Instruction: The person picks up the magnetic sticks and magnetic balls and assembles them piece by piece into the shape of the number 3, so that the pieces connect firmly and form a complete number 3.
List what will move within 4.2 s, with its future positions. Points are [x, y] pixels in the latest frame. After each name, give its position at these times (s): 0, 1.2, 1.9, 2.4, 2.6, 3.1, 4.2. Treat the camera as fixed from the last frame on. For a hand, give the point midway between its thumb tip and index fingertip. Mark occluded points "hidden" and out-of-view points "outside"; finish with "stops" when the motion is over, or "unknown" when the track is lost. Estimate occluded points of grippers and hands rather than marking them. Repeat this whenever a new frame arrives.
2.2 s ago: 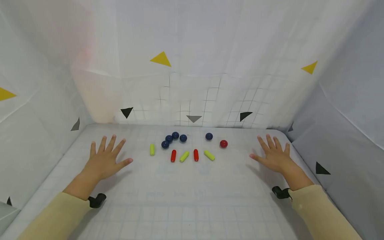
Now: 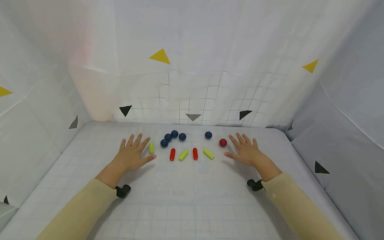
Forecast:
yellow-green magnetic stick: [151, 148] [151, 148] [152, 148] [152, 148] [152, 148] [152, 150] [160, 158]
red magnetic ball: [223, 143] [223, 143] [223, 143] [223, 142] [223, 143] [224, 146] [222, 154]
right hand: [232, 145] [227, 142] [225, 141] [225, 142] [226, 143] [226, 146] [225, 154]

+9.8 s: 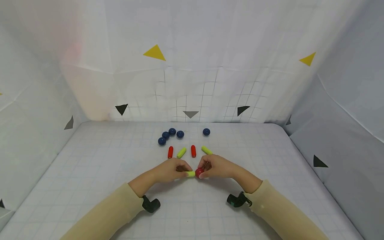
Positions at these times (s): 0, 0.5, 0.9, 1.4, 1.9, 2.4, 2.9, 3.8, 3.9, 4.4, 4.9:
dark blue magnetic ball: [162, 141] [162, 141] [162, 141] [162, 141] [162, 141] [162, 141] [161, 140] [163, 144] [163, 145] [163, 149] [162, 155]
left hand: [194, 174] [193, 173] [187, 164] [175, 148] [165, 139] [166, 137] [167, 140] [168, 143] [168, 144] [169, 148] [169, 154]

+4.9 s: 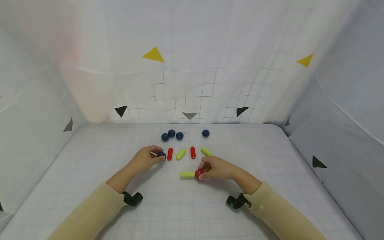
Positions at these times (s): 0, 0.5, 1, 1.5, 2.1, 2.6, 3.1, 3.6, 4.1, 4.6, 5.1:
dark blue magnetic ball: [161, 156] [167, 163] [171, 169] [174, 173] [176, 175] stops
left hand: [168, 155] [172, 163] [177, 169] [180, 174] [182, 176] stops
right hand: [203, 175] [204, 175] [204, 175] [204, 175] [204, 176] [204, 176] [204, 176] [204, 176] [204, 175] [212, 159] [212, 152]

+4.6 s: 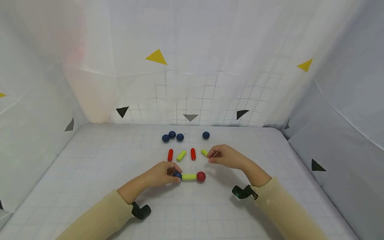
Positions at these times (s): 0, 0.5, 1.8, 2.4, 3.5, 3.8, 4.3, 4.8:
yellow-green magnetic stick: [206, 153] [206, 153] [207, 155] [207, 160] [203, 162] stops
right hand: [212, 161] [212, 153] [209, 154] [209, 158] [206, 160] [205, 160] [205, 161] [205, 163]

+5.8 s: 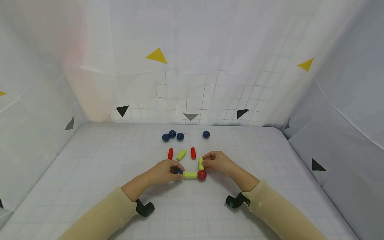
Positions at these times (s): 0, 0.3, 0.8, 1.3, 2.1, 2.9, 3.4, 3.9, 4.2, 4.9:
dark blue magnetic ball: [206, 135] [206, 135] [206, 135] [206, 135] [206, 135] [206, 135] [206, 135] [207, 137] [208, 138] [206, 143]
right hand: [206, 162] [206, 161] [208, 158] [210, 148] [212, 136] [211, 133] [210, 133] [211, 136] [212, 137] [210, 143]

